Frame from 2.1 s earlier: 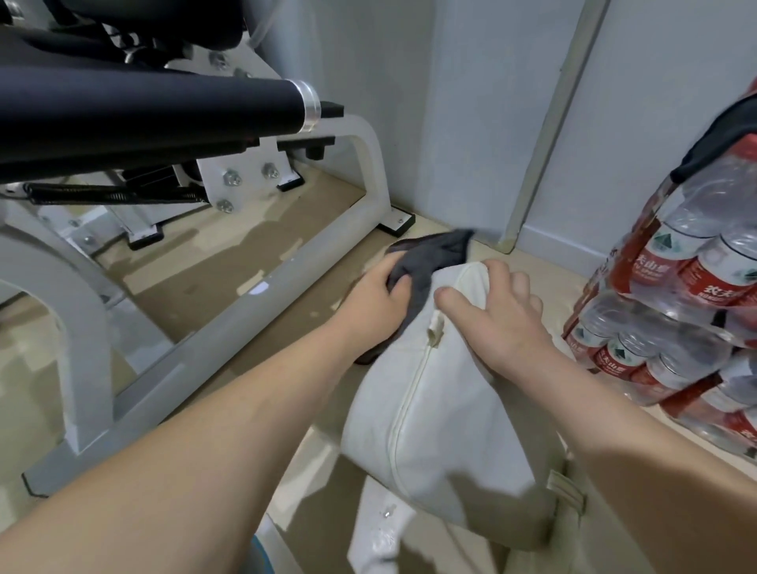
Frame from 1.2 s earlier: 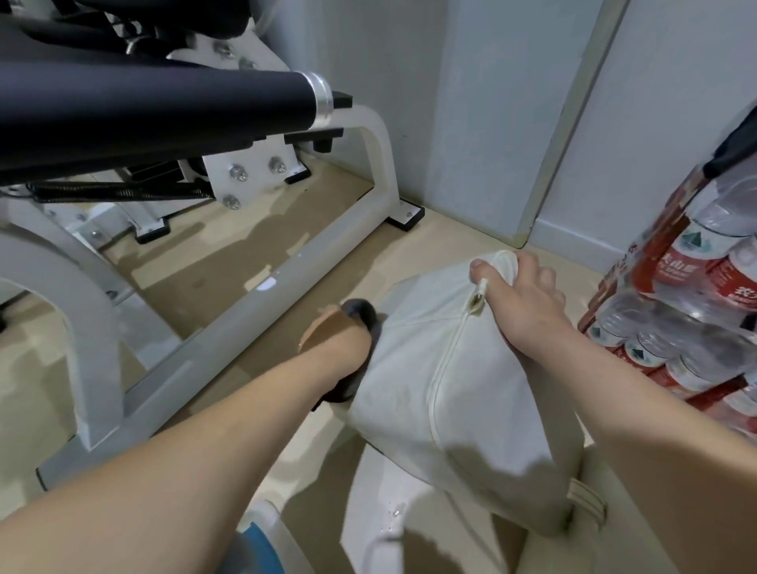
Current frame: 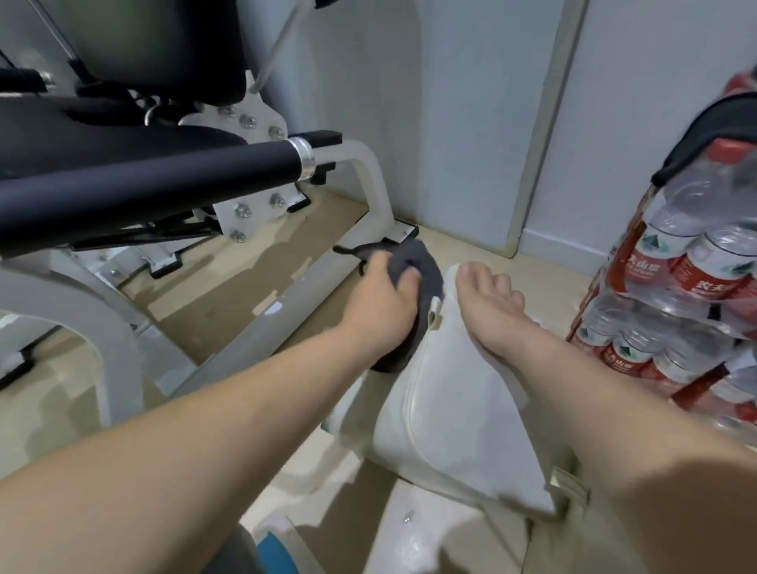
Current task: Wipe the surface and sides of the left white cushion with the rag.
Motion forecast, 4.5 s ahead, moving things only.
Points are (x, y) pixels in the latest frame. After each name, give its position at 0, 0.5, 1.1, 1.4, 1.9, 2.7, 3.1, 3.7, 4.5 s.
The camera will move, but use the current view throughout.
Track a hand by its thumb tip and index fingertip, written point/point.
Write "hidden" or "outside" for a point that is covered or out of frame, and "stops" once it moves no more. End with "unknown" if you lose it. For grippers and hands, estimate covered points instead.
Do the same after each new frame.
grey and green rag: (410, 290) (414, 294) (363, 363) (386, 436) (467, 344) (418, 325) (484, 344) (471, 314) (464, 284)
white cube cushion: (455, 402) (461, 393) (464, 397) (454, 383) (446, 391) (459, 394) (444, 383) (451, 408) (447, 423)
left hand: (409, 269)/(405, 273) (474, 318)/(406, 281) (436, 377)/(375, 355) (412, 433)/(399, 420) (495, 380)/(477, 342) (424, 352)/(400, 341) (506, 383)/(476, 363) (480, 348)/(461, 319) (471, 297)/(470, 279)
right hand: (468, 265)/(462, 267) (518, 297)/(523, 283) (489, 256)/(540, 288) (473, 295)/(512, 273) (495, 297)/(511, 280) (493, 299)/(520, 283) (498, 301)/(516, 285) (499, 280)/(492, 294) (490, 296)/(476, 310)

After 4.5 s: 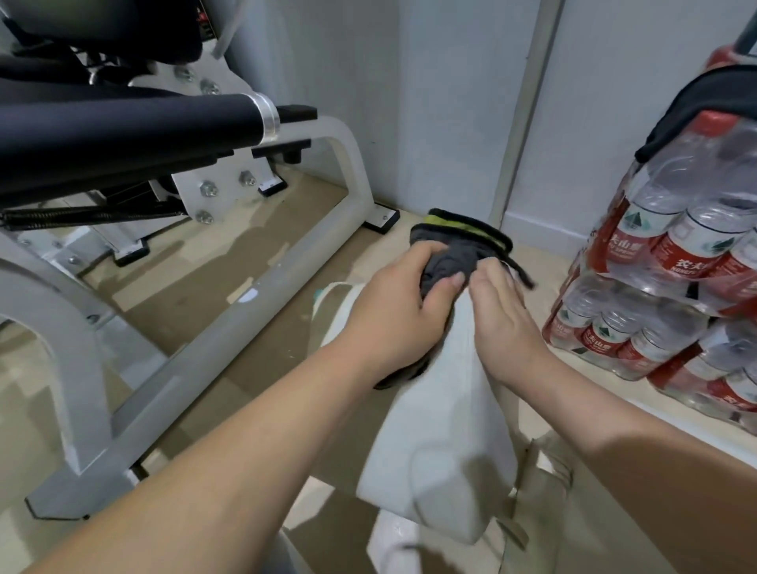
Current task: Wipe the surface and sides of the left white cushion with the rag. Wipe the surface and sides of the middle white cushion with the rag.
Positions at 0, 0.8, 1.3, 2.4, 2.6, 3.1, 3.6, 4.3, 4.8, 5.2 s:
grey and green rag: (450, 263) (433, 285) (407, 288) (309, 395) (326, 318) (467, 337) (697, 432) (692, 482) outside outside
white cube cushion: (432, 408) (424, 388) (431, 391) (427, 380) (414, 394) (388, 381) stops
white cube cushion: (591, 509) (591, 509) (591, 509) (591, 509) (591, 509) (591, 509) (591, 509) (591, 509) outside outside
left hand: (457, 276)/(456, 258) (429, 323)/(432, 291) (425, 312)/(410, 283) (335, 356)/(330, 362) (342, 322)/(335, 327) (480, 365)/(472, 325) (729, 484)/(714, 424) (754, 540)/(701, 446) outside outside
right hand: (476, 275)/(462, 291) (482, 267)/(462, 264) (459, 235)/(469, 246) (477, 318)/(530, 318) (459, 331)/(504, 324) (484, 363)/(499, 339) (738, 547)/(725, 550) outside outside outside

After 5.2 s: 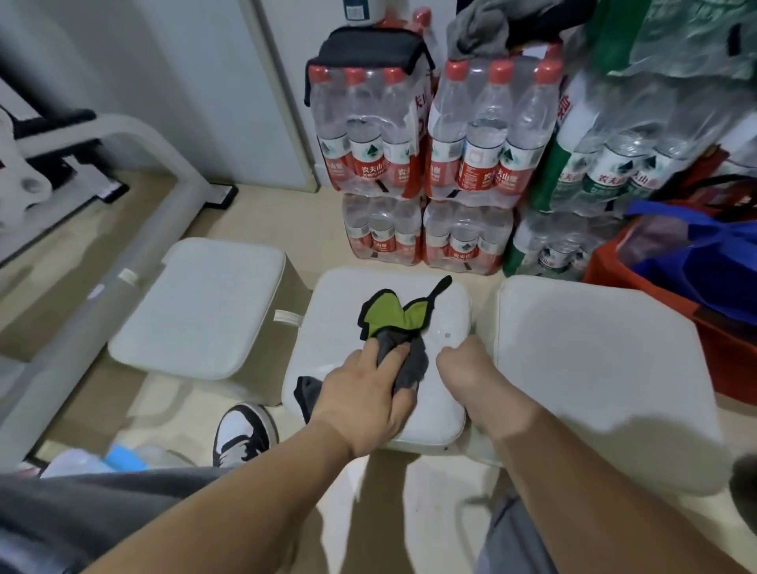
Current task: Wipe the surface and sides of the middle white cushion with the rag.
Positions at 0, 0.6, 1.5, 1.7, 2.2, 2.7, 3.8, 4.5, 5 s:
grey and green rag: (393, 343) (335, 307) (383, 305) (381, 274) (380, 365) (400, 327) (428, 382) (350, 278) (356, 384)
left hand: (409, 381)/(403, 341) (354, 323)/(338, 294) (392, 328)/(388, 287) (415, 276)/(385, 249) (362, 405)/(380, 366) (413, 359)/(413, 316) (428, 421)/(448, 369) (381, 281)/(365, 269) (335, 421)/(354, 391)
right hand: (445, 357)/(451, 357) (443, 356)/(446, 346) (463, 347)/(439, 342) (464, 349)/(444, 346) (449, 324)/(433, 341) (447, 320)/(430, 340) (477, 295)/(439, 346) (449, 323)/(435, 342) (466, 298)/(443, 335)

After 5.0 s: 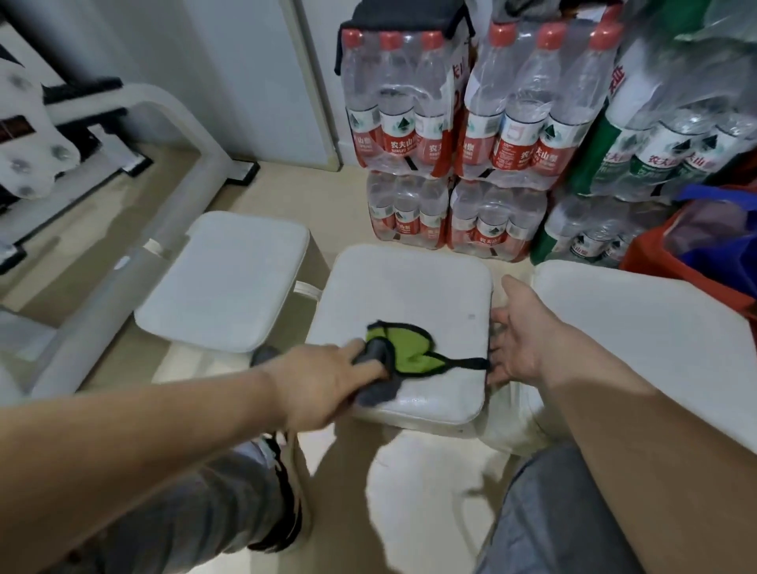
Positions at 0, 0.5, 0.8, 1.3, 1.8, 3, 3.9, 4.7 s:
grey and green rag: (381, 365) (332, 317) (324, 309) (301, 323) (456, 319) (397, 311) (356, 338) (363, 260)
white cube cushion: (402, 334) (412, 334) (402, 334) (403, 335) (399, 333) (401, 334) (443, 327) (412, 313)
white cube cushion: (645, 349) (681, 369) (695, 375) stops
left hand: (359, 399)/(379, 371) (366, 344)/(360, 293) (347, 317)/(344, 289) (340, 297)/(321, 288) (447, 349)/(468, 297) (410, 311)/(414, 288) (376, 286)/(367, 282) (387, 222)/(373, 219)
right hand: (498, 282)/(470, 320) (529, 302)/(549, 312) (479, 283)/(484, 307) (486, 303)/(475, 323) (486, 327)/(477, 326) (484, 300)/(473, 319) (504, 318)/(500, 312) (379, 282)/(414, 236)

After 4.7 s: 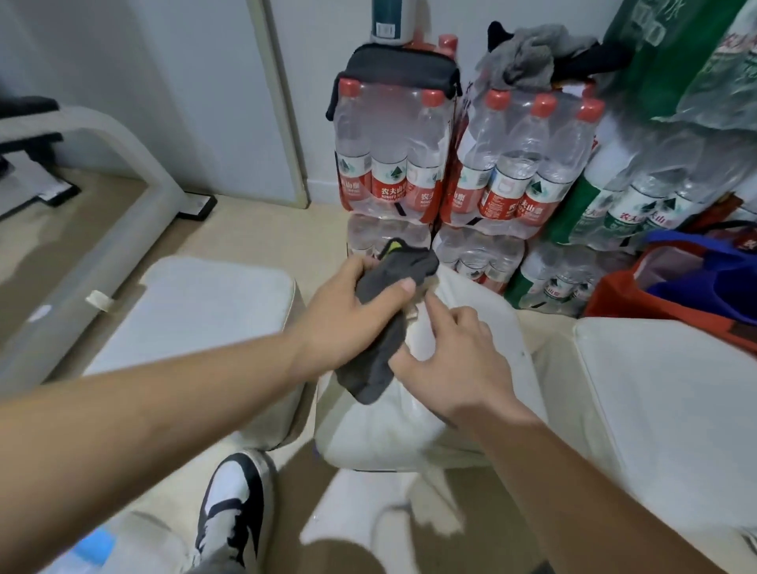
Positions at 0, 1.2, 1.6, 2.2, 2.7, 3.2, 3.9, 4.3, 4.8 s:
grey and green rag: (384, 320) (411, 311) (392, 317) (358, 347) (350, 383) (375, 354) (334, 319) (411, 322) (396, 283)
white cube cushion: (432, 373) (430, 361) (419, 359) (422, 365) (427, 365) (432, 363) (422, 359) (434, 361) (429, 367)
left hand: (414, 280)/(391, 275) (402, 337)/(397, 300) (401, 314)/(396, 298) (369, 360)/(358, 340) (361, 414)/(351, 390) (386, 367)/(370, 345) (341, 328)/(327, 315) (397, 363)/(398, 314) (404, 271)/(397, 240)
right hand: (397, 342)/(425, 288) (451, 313)/(453, 282) (449, 315)/(448, 290) (452, 310)/(452, 293) (454, 310)/(452, 295) (455, 309)/(454, 293) (455, 312)/(455, 309) (460, 309)/(458, 294) (462, 309)/(457, 296)

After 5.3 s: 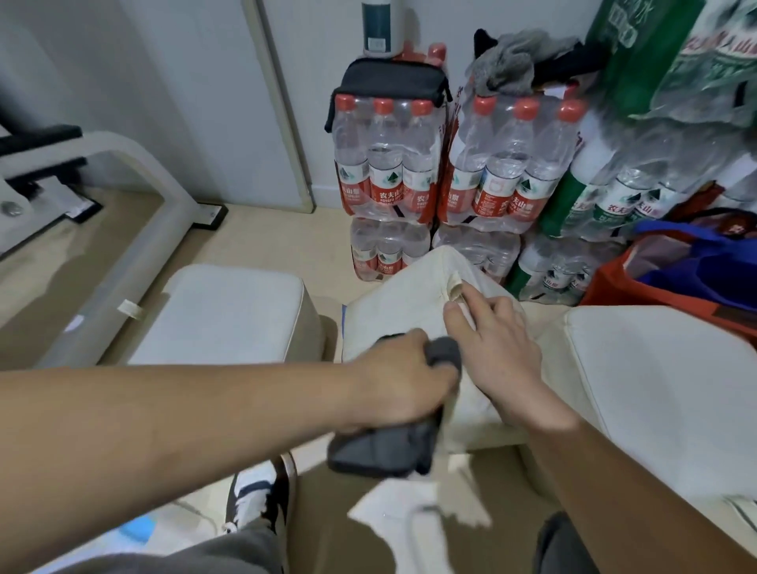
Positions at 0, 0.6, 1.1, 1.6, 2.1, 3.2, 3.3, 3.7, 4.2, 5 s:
grey and green rag: (396, 432) (375, 347) (394, 360) (435, 436) (337, 404) (415, 315) (386, 328) (401, 326) (371, 456) (336, 413)
white cube cushion: (432, 349) (441, 366) (420, 329) (424, 355) (438, 360) (435, 370) (427, 366) stops
left hand: (446, 364)/(426, 362) (422, 278)/(401, 290) (423, 280)/(413, 306) (495, 462)/(474, 460) (408, 377)/(401, 385) (422, 341)/(427, 313) (386, 346)/(388, 304) (407, 332)/(403, 308) (371, 402)/(342, 392) (351, 377)/(336, 360)
right hand: (455, 304)/(456, 282) (521, 340)/(531, 379) (492, 301)/(494, 333) (446, 309)/(489, 268) (421, 328)/(467, 271) (438, 324)/(452, 298) (429, 326)/(442, 294) (429, 319)/(448, 289) (413, 318)/(436, 283) (438, 313)/(447, 291)

